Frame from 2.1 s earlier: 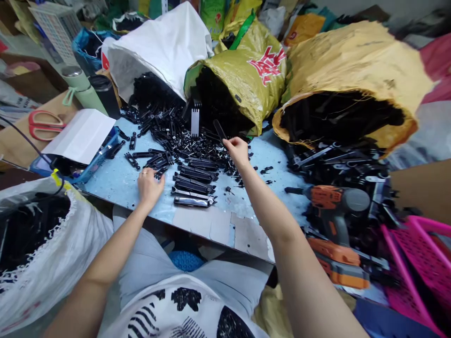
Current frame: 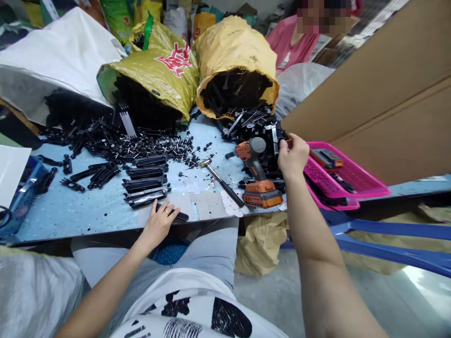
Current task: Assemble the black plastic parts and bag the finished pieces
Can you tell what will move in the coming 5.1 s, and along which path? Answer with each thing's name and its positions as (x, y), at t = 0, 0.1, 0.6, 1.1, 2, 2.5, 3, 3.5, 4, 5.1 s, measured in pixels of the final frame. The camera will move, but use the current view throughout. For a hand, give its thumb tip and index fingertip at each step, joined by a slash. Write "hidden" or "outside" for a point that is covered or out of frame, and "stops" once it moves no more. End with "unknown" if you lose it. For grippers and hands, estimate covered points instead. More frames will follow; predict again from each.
short black plastic clip: (165, 209) (164, 210) (150, 212) (154, 214) hidden hidden hidden hidden hidden hidden
flat black plastic bar: (176, 215) (177, 213) (164, 209) (165, 211) (165, 212) (165, 212) (165, 212) (163, 211) (166, 212) hidden
long black plastic arm: (283, 139) (280, 134) (251, 139) (183, 218) (189, 210) (189, 210) (189, 210) (178, 215) (175, 216) hidden
left hand: (167, 218)/(181, 211) (167, 214)/(181, 208) (170, 212)/(172, 203) (180, 223)/(174, 207) (182, 174)/(186, 176) (139, 214)/(141, 213) (148, 217)/(149, 218) (148, 214)/(151, 203) (157, 216)/(158, 205) (180, 294)/(184, 247)
right hand: (285, 141)/(289, 135) (281, 139)/(288, 134) (245, 152)/(249, 144) (185, 222)/(190, 216) (196, 174)/(195, 173) (185, 183)/(183, 181) (182, 203)/(179, 203) (181, 206)/(179, 208) (184, 213)/(177, 207) (186, 226)/(163, 204)

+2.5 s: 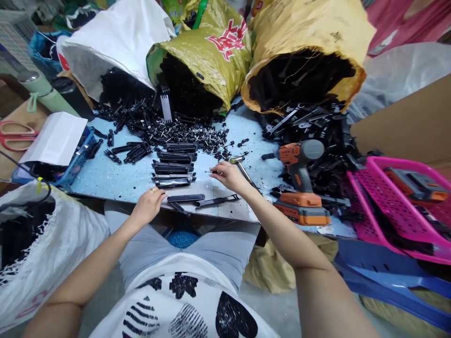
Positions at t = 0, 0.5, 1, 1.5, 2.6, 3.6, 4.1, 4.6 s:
orange and grey cordless drill: (301, 180) (301, 180) (301, 180) (301, 180) (301, 180) (298, 182) (289, 180) (205, 127)
long black plastic arm: (216, 201) (216, 201) (201, 204) (197, 204) hidden hidden hidden hidden
left hand: (163, 195)/(165, 194) (171, 199)/(171, 200) (170, 196)/(175, 187) (178, 201)/(181, 191) (193, 276)/(203, 235) (179, 202)/(177, 182) (195, 155)/(186, 147) (203, 168)/(195, 155)
right hand: (212, 175)/(210, 173) (205, 194)/(201, 194) (203, 197)/(201, 198) (204, 204)/(199, 197) (210, 216)/(190, 190) (285, 173)/(291, 174) (261, 168)/(266, 166) (189, 136)/(192, 133)

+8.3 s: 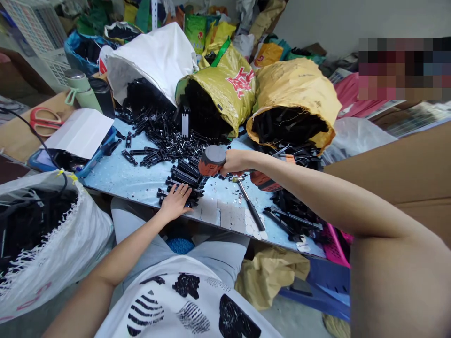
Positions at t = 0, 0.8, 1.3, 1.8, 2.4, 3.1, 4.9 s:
orange and grey cordless drill: hidden (232, 180) (232, 193) (281, 202) (292, 205) stops
left hand: (193, 210)/(191, 190) (193, 210)/(192, 191) (191, 210)/(191, 194) (193, 206)/(191, 202) (195, 206)/(195, 204) (178, 205)/(180, 210) unknown

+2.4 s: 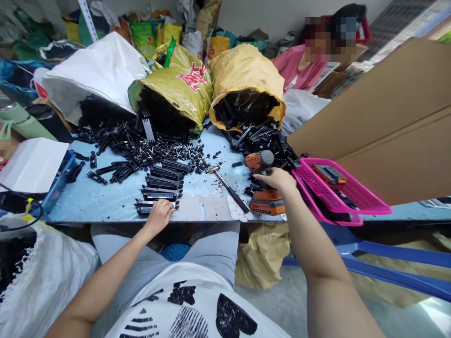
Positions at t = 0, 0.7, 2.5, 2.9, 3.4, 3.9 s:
left hand: (173, 208)/(174, 207) (155, 213)/(158, 217) unknown
right hand: (255, 175)/(268, 172) (173, 173)/(169, 163) (60, 251)/(58, 238) (176, 209)/(174, 209) (196, 195)/(192, 195) (145, 132)/(146, 128)

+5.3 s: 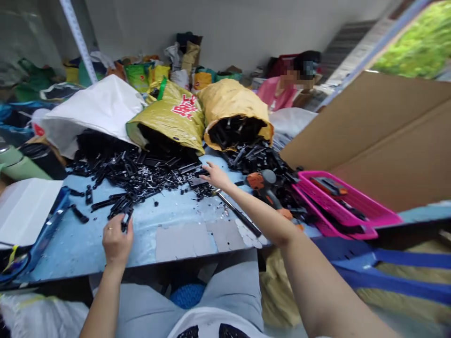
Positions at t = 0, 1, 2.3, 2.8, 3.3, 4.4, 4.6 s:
orange and grey cordless drill: (271, 198) (268, 206) (186, 215) (185, 213) hidden (184, 213) (191, 212)
grey pronged plastic piece: (199, 180) (220, 177) hidden hidden hidden hidden hidden
pile of long black plastic arms: (264, 164) (273, 176) hidden (230, 178) (223, 175) (225, 180) (225, 180)
short black slotted plastic clip: (127, 220) (167, 236) stops
left hand: (130, 221)/(123, 215) (282, 192)/(274, 196) (198, 205)/(193, 204) (198, 204)/(193, 205) unknown
right hand: (202, 175)/(203, 165) (296, 193)/(303, 196) unknown

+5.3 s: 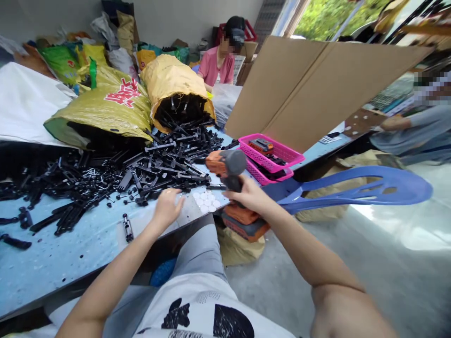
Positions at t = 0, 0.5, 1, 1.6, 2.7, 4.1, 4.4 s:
orange and grey cordless drill: (237, 192) (243, 175) (227, 163) (224, 167) stops
short black slotted plastic clip: (128, 227) (128, 227) hidden hidden (102, 222) (130, 216) (125, 221)
long black plastic arm: (215, 187) (211, 196) (143, 205) (150, 205) hidden hidden hidden
flat black plastic bar: hidden hidden hidden hidden (131, 199) (133, 216) (128, 221)
left hand: (184, 198)/(184, 192) (202, 200)/(202, 200) (137, 220)/(137, 214) (131, 219)/(128, 209) (92, 221)/(95, 224) (118, 222)/(118, 210) (116, 227)/(117, 216)
right hand: (223, 193)/(222, 177) (228, 169)/(230, 164) (216, 161)/(220, 158) (158, 199)/(152, 197) (133, 203)/(130, 194) (134, 222)/(127, 208) (130, 225)/(122, 212)

